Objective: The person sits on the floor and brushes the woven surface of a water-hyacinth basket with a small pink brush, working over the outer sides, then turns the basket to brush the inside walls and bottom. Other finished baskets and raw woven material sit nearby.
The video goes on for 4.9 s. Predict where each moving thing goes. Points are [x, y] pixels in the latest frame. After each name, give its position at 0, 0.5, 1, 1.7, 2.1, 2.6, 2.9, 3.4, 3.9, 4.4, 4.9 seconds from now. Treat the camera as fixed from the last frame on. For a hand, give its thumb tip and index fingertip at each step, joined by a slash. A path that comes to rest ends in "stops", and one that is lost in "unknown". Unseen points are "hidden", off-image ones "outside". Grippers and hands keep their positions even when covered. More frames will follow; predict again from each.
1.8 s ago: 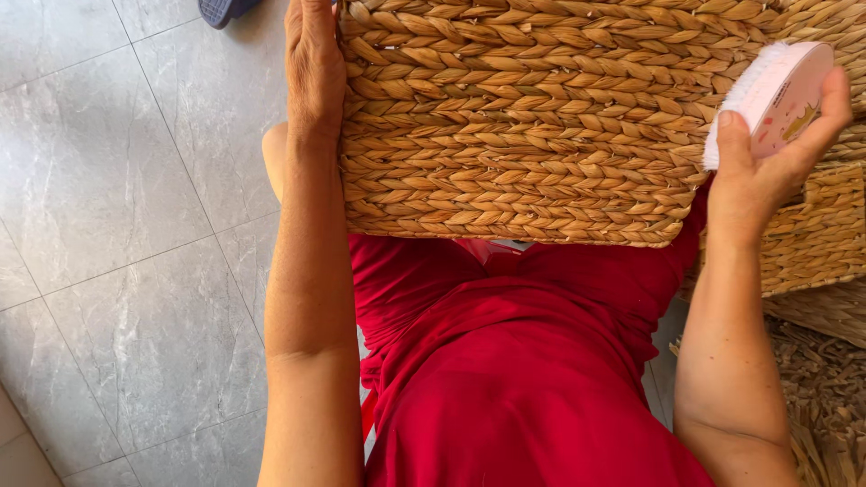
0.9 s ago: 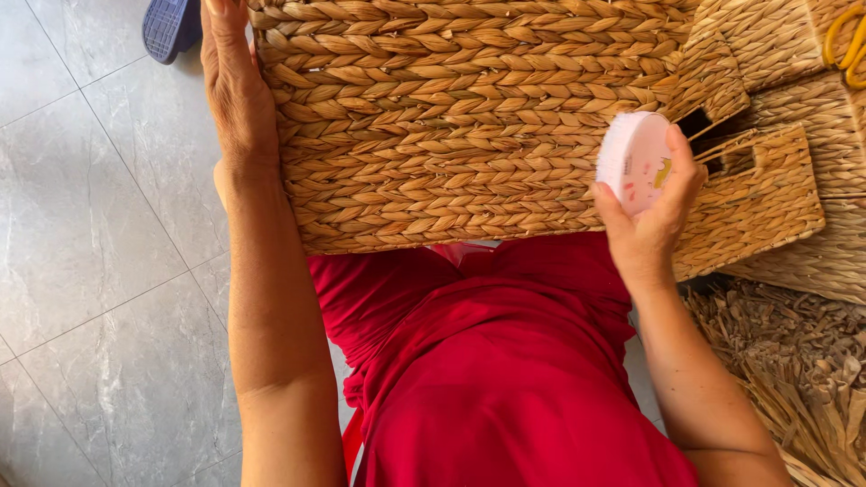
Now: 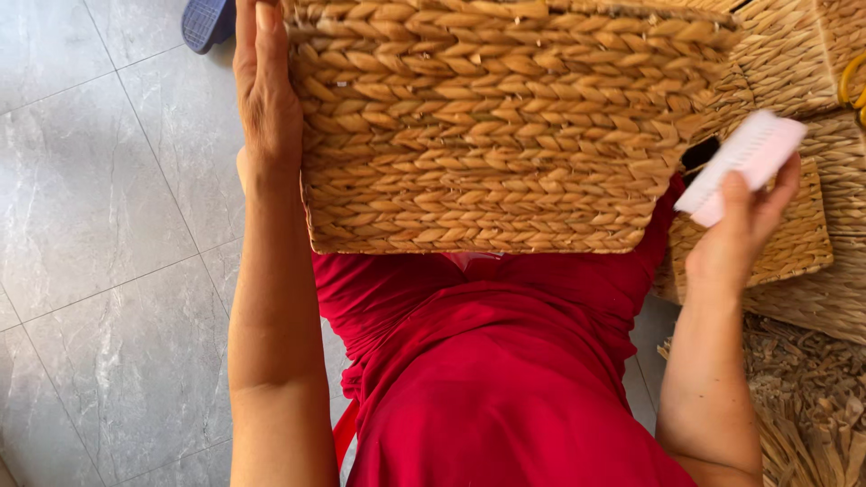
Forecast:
rectangular woven water-hyacinth basket: [494, 124] [520, 127] [521, 106] [446, 172] [470, 150] [469, 132] [473, 127] [477, 150] [466, 148] [472, 144] [488, 139]
small pink brush: [740, 165] [783, 136] [843, 96] [729, 160] [774, 175] [729, 161] [469, 177] [553, 176] [402, 195] [394, 232] [574, 199]
left hand: [262, 22]/outside [155, 269]/[209, 211] [169, 108]/[237, 52] [266, 186]/[236, 142] [267, 200]/[216, 147] [302, 176]/[265, 130] [310, 193]/[271, 147] [315, 207]/[276, 173] [312, 210]/[270, 171] [314, 205]/[271, 169] [327, 205]/[292, 169]
right hand: [731, 175]/[799, 147] [763, 126]/[743, 80] [805, 153]/[784, 93] [745, 188]/[730, 133] [815, 208]/[802, 133] [748, 191]/[762, 143] [481, 234]/[519, 159] [538, 197]/[552, 156] [395, 224]/[378, 182] [393, 262]/[382, 214] [560, 219]/[580, 178]

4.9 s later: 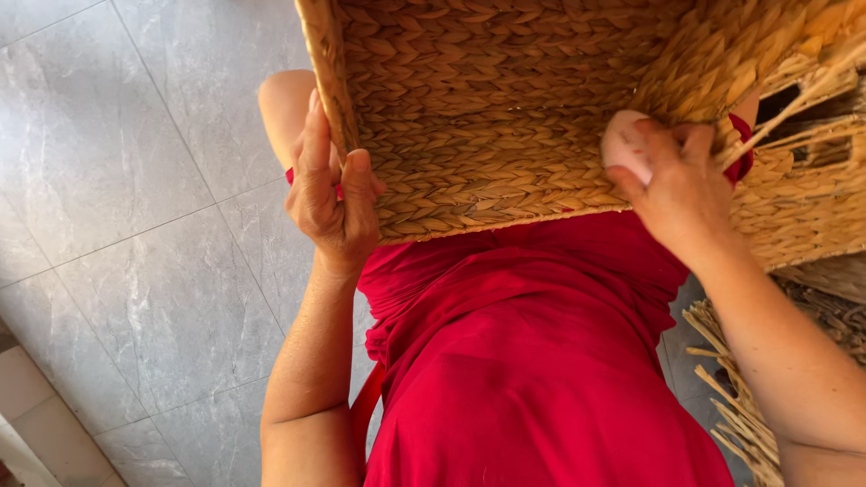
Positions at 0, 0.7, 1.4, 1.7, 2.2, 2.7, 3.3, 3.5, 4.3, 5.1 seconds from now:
rectangular woven water-hyacinth basket: [534, 74] [568, 24] [586, 22] [577, 25] [581, 26] [585, 15] [569, 23] stops
small pink brush: [629, 149] [620, 110] [610, 106] [516, 120] [607, 115] [431, 152] [452, 140] stops
left hand: [355, 151]/[314, 106] [381, 118]/[339, 69] [381, 114]/[342, 62] [370, 109]/[337, 57] [376, 111]/[339, 58] [372, 104]/[336, 50] [698, 276]/[690, 256] [724, 288]/[679, 281] [717, 277]/[680, 265] [715, 291]/[672, 278]
right hand: [610, 172]/[640, 124] [606, 125]/[615, 78] [575, 129]/[583, 71] [509, 145]/[511, 93] [588, 137]/[595, 86] [430, 181]/[426, 121] [450, 148]/[453, 103] [443, 157]/[448, 106] stops

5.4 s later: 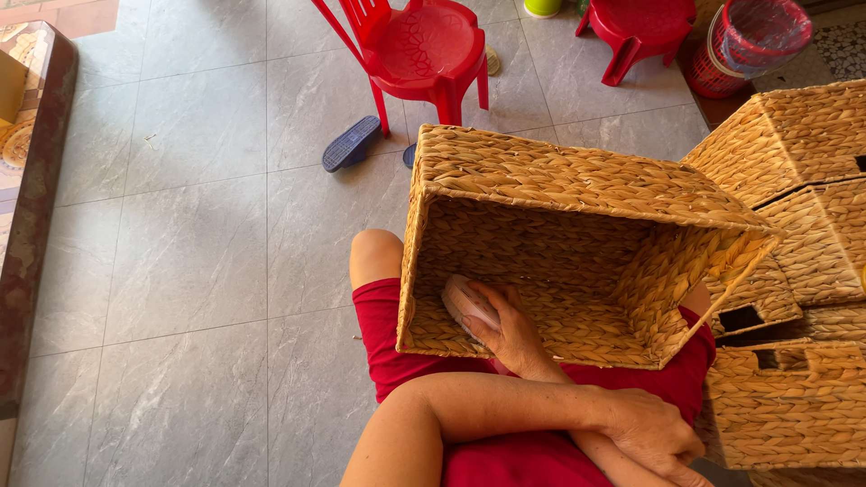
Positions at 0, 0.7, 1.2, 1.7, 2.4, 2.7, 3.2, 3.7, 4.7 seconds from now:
rectangular woven water-hyacinth basket: [563, 248] [563, 248] [568, 246] [569, 247] [569, 247] [554, 251] [552, 254] [551, 258] [547, 260]
small pink brush: [470, 308] [471, 305] [478, 306] [558, 309] [579, 311] [457, 308] [541, 309] [603, 311] [522, 300]
left hand: [700, 486]/[666, 465] [696, 435]/[672, 410] [419, 252]/[413, 182] [414, 260]/[418, 195] [415, 255]/[416, 195] [412, 258]/[413, 197] [411, 260]/[414, 198] [413, 262]/[414, 202] [410, 255]/[411, 199]
right hand: [464, 319]/[475, 283] [467, 315]/[475, 281] [477, 323]/[479, 285] [548, 320]/[550, 288] [567, 322]/[573, 296] [458, 333]/[457, 291] [533, 324]/[534, 291] [582, 324]/[594, 304] [514, 315]/[515, 283]

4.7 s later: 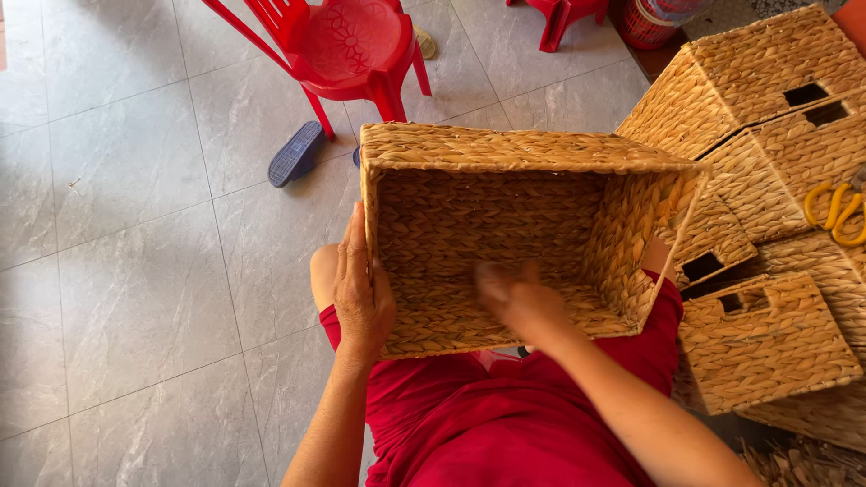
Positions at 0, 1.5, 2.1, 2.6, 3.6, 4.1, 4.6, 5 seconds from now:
rectangular woven water-hyacinth basket: [511, 241] [507, 245] [517, 238] [533, 216] stops
small pink brush: [494, 285] [489, 283] [552, 281] [522, 288] [544, 273] [558, 273] [437, 290] [576, 275]
left hand: [368, 265]/[356, 208] [372, 258]/[357, 203] [379, 258]/[366, 205] [379, 251]/[363, 203] [383, 252]/[366, 198] [384, 245]/[366, 198] [380, 249]/[364, 198] [387, 253]/[369, 202]
right hand: [488, 302]/[484, 270] [476, 302]/[478, 270] [541, 291]/[547, 260] [520, 298]/[518, 271] [527, 278]/[561, 282] [550, 284]/[552, 265] [435, 300]/[432, 270] [563, 282]/[575, 256]

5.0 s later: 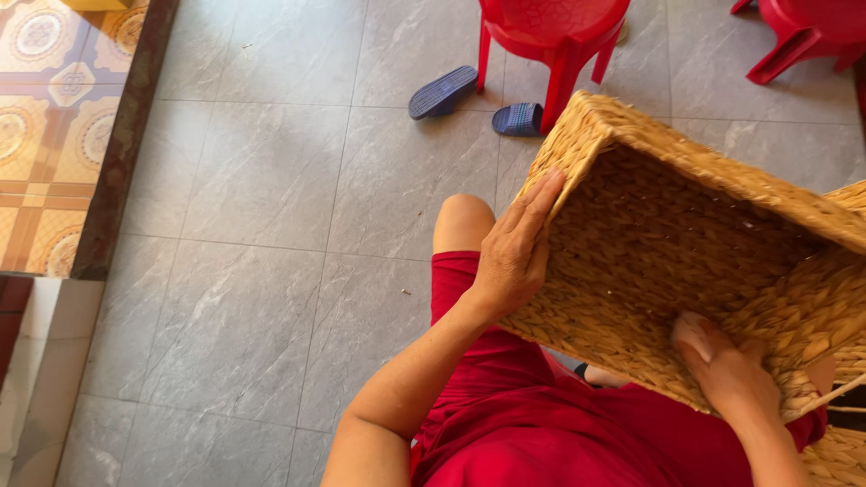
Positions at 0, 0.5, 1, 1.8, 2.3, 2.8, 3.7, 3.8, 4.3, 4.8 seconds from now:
rectangular woven water-hyacinth basket: [690, 257] [696, 261] [692, 261] [690, 260] [686, 255] [674, 275] [649, 280] [650, 275] [717, 228] outside
small pink brush: [694, 338] [598, 306] [575, 305] [562, 304] [682, 337] [652, 335] [713, 383] [711, 380] [726, 385] [691, 360]
left hand: [538, 233]/[559, 176] [536, 225]/[555, 175] [535, 223]/[555, 171] [539, 223]/[558, 173] [543, 225]/[559, 177] [522, 241]/[534, 196] [504, 258]/[518, 212] [509, 261]/[525, 222] [602, 209]/[673, 168] outside
right hand: [677, 339]/[700, 319] [594, 319]/[598, 283] [567, 319]/[558, 279] [563, 320]/[565, 286] [661, 334]/[680, 309] [624, 343]/[635, 311] [689, 400]/[716, 365] [695, 397]/[723, 364] [710, 410]/[739, 362] [668, 373]/[699, 343]

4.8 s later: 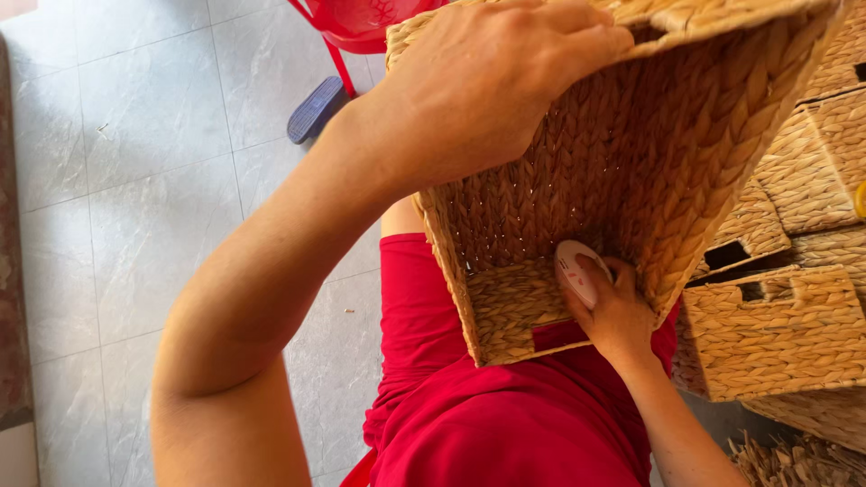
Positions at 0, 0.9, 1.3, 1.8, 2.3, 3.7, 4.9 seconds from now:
rectangular woven water-hyacinth basket: [589, 169] [639, 140] [625, 136] [625, 139] [567, 144] [623, 139] [611, 145]
small pink brush: [580, 273] [584, 261] [586, 259] [589, 257] [592, 255] [532, 286] [555, 265]
left hand: [565, 68]/[638, 34] [505, 229]/[508, 161] [488, 226]/[487, 155] [494, 230]/[486, 159] [497, 217]/[491, 149] [492, 221]/[482, 153] [476, 226]/[463, 151]
right hand: [568, 292]/[582, 257] [572, 279]/[588, 244] [500, 291]/[510, 248] [512, 282]/[522, 237] [582, 272]/[601, 243] [518, 294]/[538, 254] [539, 285]/[566, 249]

